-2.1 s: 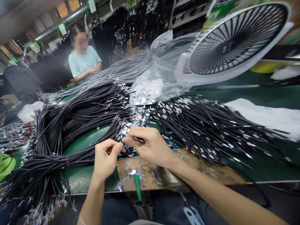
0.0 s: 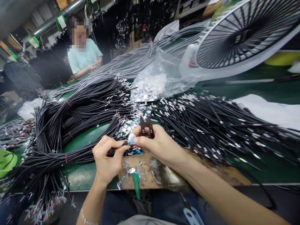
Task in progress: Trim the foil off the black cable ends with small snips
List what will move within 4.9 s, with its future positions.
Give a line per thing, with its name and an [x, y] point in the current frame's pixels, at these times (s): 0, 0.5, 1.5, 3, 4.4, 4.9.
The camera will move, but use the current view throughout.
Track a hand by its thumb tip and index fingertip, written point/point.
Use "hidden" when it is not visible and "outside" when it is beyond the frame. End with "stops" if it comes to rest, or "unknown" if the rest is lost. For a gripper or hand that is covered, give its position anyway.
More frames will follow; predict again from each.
small dark snips: [147, 128] [146, 135] [148, 145] [147, 142] stops
black cable with foil end: [125, 144] [123, 142] [122, 141] [118, 138] stops
left hand: [126, 143]/[124, 147] [121, 140]/[123, 147] [123, 142]/[124, 142] [115, 138]/[116, 142] [117, 138]/[116, 139] [114, 137]/[119, 147]
right hand: [134, 140]/[135, 140] [128, 138]/[134, 146] [131, 139]/[130, 143] [129, 135]/[121, 140] [130, 133]/[123, 137] [130, 136]/[124, 139]

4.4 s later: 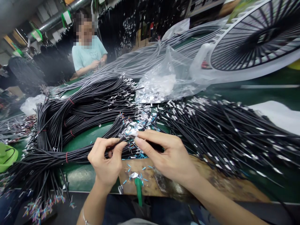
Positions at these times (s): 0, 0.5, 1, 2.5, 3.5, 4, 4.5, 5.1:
small dark snips: [155, 146] [154, 147] [152, 138] [155, 154] [150, 141] [134, 131] [148, 144] [159, 133]
black cable with foil end: [121, 141] [120, 141] [128, 143] [127, 150] [122, 144] [125, 150] [122, 145] [120, 152]
left hand: [120, 140]/[120, 141] [117, 139]/[123, 149] [128, 145]/[127, 147] [124, 147]/[127, 151] [120, 144]/[120, 147] [120, 147]/[123, 151] [119, 145]/[122, 150] [120, 152]/[122, 150]
right hand: [136, 137]/[127, 140] [135, 139]/[128, 142] [133, 137]/[140, 144] [136, 150]/[136, 158] [132, 137]/[139, 152] [130, 146]/[137, 150] [127, 142]/[125, 135] [143, 128]/[135, 131]

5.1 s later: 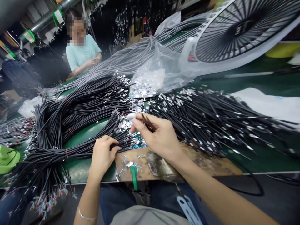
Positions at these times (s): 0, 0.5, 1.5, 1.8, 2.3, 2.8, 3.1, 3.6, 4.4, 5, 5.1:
small dark snips: [148, 123] [145, 130] [141, 125] [130, 123] [127, 142] [138, 129] [134, 130] [135, 135] [135, 144] [128, 143] [128, 143]
black cable with foil end: hidden hidden [116, 135] [113, 129] [113, 133] [115, 134] [114, 134] [113, 133] [125, 147] [124, 153] [124, 153]
left hand: [117, 146]/[119, 143] [99, 139]/[102, 138] [118, 135]/[120, 137] [113, 130]/[116, 127] [112, 132]/[116, 137] [111, 133]/[117, 142] [113, 132]/[115, 137] [113, 134]/[114, 138] [122, 146]/[127, 153] [125, 150]/[125, 158] [126, 150]/[124, 160]
right hand: [134, 120]/[128, 124] [131, 125]/[125, 128] [127, 121]/[133, 137] [120, 120]/[115, 118] [127, 138]/[117, 142] [121, 129]/[119, 137] [119, 129]/[115, 118] [119, 131]/[115, 131] [138, 147]/[143, 155] [132, 152]/[140, 153] [134, 154]/[140, 154]

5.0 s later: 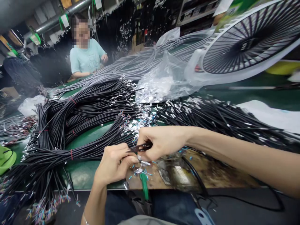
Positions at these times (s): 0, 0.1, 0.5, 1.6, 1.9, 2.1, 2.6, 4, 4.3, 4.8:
small dark snips: [141, 148] [140, 148] [142, 148] [142, 131] [153, 129] [147, 130] [144, 140] [150, 141] [149, 131] [151, 139]
black cable with foil end: [134, 158] [134, 158] [136, 159] [127, 142] [124, 135] [122, 140] [122, 137] [128, 146] [128, 146] [121, 140]
left hand: [136, 155]/[135, 164] [137, 155]/[134, 165] [134, 155]/[129, 166] [122, 145]/[126, 147] [123, 137]/[124, 138] [124, 137]/[128, 145] [124, 138]/[124, 140] [136, 148]/[132, 153] [130, 146]/[129, 147] [120, 141]/[121, 142]
right hand: [145, 158]/[154, 159] [147, 160]/[154, 160] [146, 157]/[156, 161] [131, 146]/[135, 149] [138, 135]/[152, 144] [132, 127]/[132, 131] [129, 137]/[129, 130] [136, 140]/[136, 148] [131, 138]/[139, 147] [137, 138]/[130, 131]

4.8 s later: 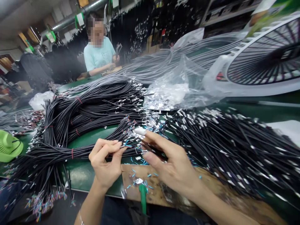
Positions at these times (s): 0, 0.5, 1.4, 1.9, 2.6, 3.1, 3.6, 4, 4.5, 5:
small dark snips: [155, 151] [156, 156] [156, 155] [157, 154] [153, 140] [152, 139] [151, 145] [151, 150] [150, 156] [151, 148]
black cable with foil end: [122, 146] [124, 147] [125, 148] [126, 146] [133, 150] [127, 151] [129, 151] [130, 151] [126, 147] [130, 148]
left hand: [122, 147]/[122, 148] [122, 148]/[124, 148] [122, 147]/[125, 148] [124, 147]/[126, 150] [133, 150]/[133, 152] [128, 148]/[130, 157] [130, 154]/[131, 151] [130, 151]/[132, 151] [125, 145]/[127, 152] [129, 148]/[129, 152]
right hand: [140, 147]/[133, 139] [136, 146]/[130, 155] [135, 146]/[128, 151] [137, 145]/[131, 146] [131, 142]/[138, 147] [143, 133]/[144, 138] unknown

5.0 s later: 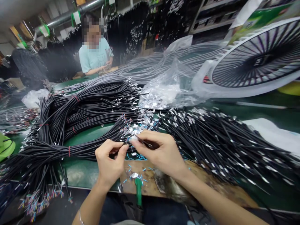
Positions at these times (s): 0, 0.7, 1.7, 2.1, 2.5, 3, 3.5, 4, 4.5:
small dark snips: [148, 143] [147, 142] [147, 142] [146, 145] [146, 146] [150, 143] [150, 135] [148, 148] [151, 151]
black cable with foil end: [127, 144] [128, 144] [128, 144] [127, 144] [128, 146] [129, 145] [129, 150] [120, 146] [122, 146]
left hand: [126, 144]/[126, 148] [126, 144]/[126, 149] [127, 144]/[127, 150] [127, 145]/[126, 149] [129, 146]/[129, 151] [130, 146]/[127, 149] [128, 149]/[127, 155] [116, 146]/[123, 152] [118, 146]/[124, 154]
right hand: [132, 139]/[139, 151] [134, 141]/[141, 152] [135, 139]/[142, 150] [136, 142]/[139, 151] [137, 142]/[134, 150] [136, 142]/[140, 151] [130, 146]/[138, 152] [134, 143]/[125, 141] [132, 144]/[125, 149]

